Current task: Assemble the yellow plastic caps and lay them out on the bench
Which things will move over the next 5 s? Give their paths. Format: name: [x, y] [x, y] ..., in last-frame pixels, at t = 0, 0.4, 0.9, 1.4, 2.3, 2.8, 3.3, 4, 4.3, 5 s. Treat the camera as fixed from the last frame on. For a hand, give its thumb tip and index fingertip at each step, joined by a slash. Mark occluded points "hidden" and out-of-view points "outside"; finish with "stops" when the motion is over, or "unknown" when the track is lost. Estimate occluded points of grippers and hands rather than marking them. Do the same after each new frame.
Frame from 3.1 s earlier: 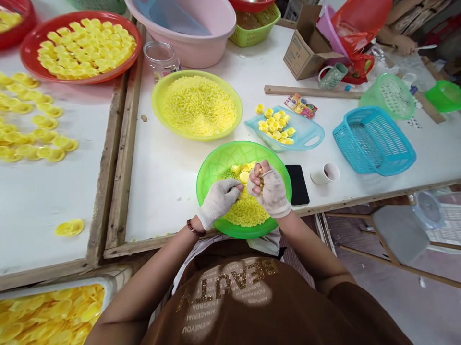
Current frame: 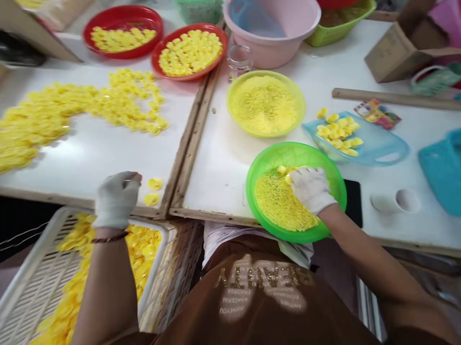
yellow plastic cap: hidden [282, 171] [283, 173] [286, 188] [288, 188] [289, 188] [287, 188] [286, 188] [216, 156] hidden
right hand: [291, 180]/[294, 182] [294, 175]/[294, 175] [275, 205]/[274, 202] [312, 168]/[308, 183] [324, 177]/[320, 188] [310, 186]/[308, 194] [295, 191]/[299, 189] [303, 187]/[301, 184] [291, 211]/[286, 211] [298, 186]/[298, 188]

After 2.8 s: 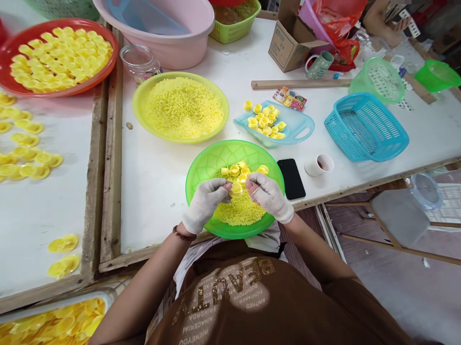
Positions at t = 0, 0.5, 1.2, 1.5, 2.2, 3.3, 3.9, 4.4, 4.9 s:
yellow plastic cap: [237, 188] [235, 188] [234, 188] [142, 183] hidden [41, 271] stops
yellow plastic cap: hidden hidden hidden hidden hidden [232, 193] [238, 193] [222, 187] outside
left hand: [233, 187]/[233, 189] [234, 189]/[232, 191] [233, 186]/[231, 189] [132, 188]/[132, 182] [36, 245]/[34, 247] [227, 193]/[231, 195] [235, 192]/[235, 193] [216, 186]/[214, 184] outside
right hand: [246, 184]/[248, 190] [237, 191]/[240, 188] [241, 186]/[240, 183] [241, 211]/[237, 213] [244, 183]/[245, 184] [241, 168]/[245, 185] [257, 159]/[253, 174] [238, 195]/[243, 201] [237, 175]/[235, 176]

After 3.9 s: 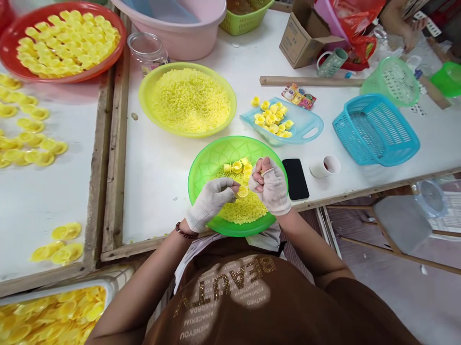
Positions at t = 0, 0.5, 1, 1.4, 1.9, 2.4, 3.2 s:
yellow plastic cap: [242, 191] [227, 183] outside [20, 268] [22, 265] stops
yellow plastic cap: hidden hidden hidden hidden [221, 191] [223, 182] [241, 192]
left hand: [240, 189]/[239, 190] [222, 182]/[218, 180] outside [9, 258]/[18, 258] [221, 190]/[227, 188] [219, 179]/[224, 182] [239, 189]/[239, 197]
right hand: [265, 157]/[260, 172] [242, 193]/[247, 198] [242, 173]/[239, 174] [240, 178]/[240, 179] [233, 202]/[231, 198] [228, 218]/[232, 216] [257, 155]/[252, 171]

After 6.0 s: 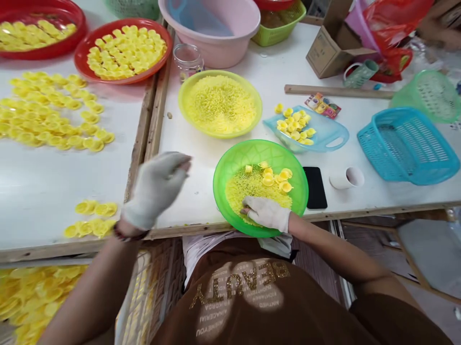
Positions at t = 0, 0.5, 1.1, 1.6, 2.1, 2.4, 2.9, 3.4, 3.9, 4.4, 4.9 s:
yellow plastic cap: hidden [256, 167] [262, 189] [261, 185] [124, 162] [113, 194] stops
yellow plastic cap: hidden hidden hidden hidden hidden hidden hidden [252, 169] [270, 184] stops
left hand: [192, 166]/[195, 163] [247, 170]/[249, 174] [257, 190]/[261, 185] [262, 184]/[262, 185] [122, 160]/[123, 161] [107, 186]/[106, 188] [258, 162]/[259, 162] [247, 165]/[248, 163] [268, 183]/[259, 184] [264, 183]/[262, 194] [265, 183]/[260, 193]
right hand: [242, 209]/[245, 211] [283, 158]/[278, 173] [291, 152]/[281, 169] [272, 171]/[272, 184] [246, 211]/[245, 206] [242, 206]/[248, 211] [281, 158]/[281, 172] [288, 153]/[284, 168] [295, 154]/[287, 169] stops

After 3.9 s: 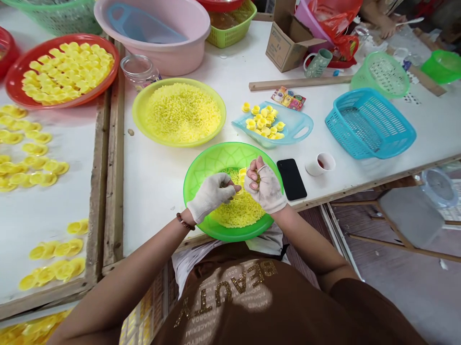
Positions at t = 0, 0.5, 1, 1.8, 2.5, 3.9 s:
yellow plastic cap: [238, 189] [238, 193] [238, 192] [232, 187] [55, 199] [80, 215]
left hand: [240, 186]/[232, 189] [235, 187]/[236, 198] [236, 188]/[235, 198] [228, 184]/[227, 187] [47, 201]/[53, 201] [238, 185]/[232, 187]
right hand: [258, 154]/[255, 169] [254, 153]/[251, 169] [254, 152]/[251, 168] [239, 195]/[238, 194] [234, 203]/[233, 206] [259, 152]/[252, 168]

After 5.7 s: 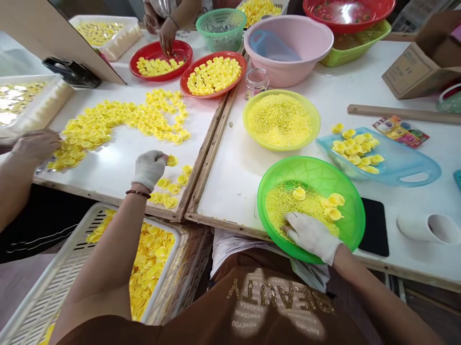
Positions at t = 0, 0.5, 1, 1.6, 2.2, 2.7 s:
yellow plastic cap: [171, 160] [183, 172] stops
yellow plastic cap: [299, 194] [299, 194] [305, 193] [312, 204] [312, 206] [310, 200]
left hand: [171, 157]/[171, 160] [263, 165]/[265, 165] [306, 194]/[302, 190] [318, 202]/[307, 199] [316, 206]/[305, 202] [312, 200]/[299, 197]
right hand: [286, 226]/[287, 229] [327, 186]/[328, 195] [362, 179]/[349, 195] [376, 178]/[348, 194] [368, 179]/[343, 194] [333, 192]/[319, 198]

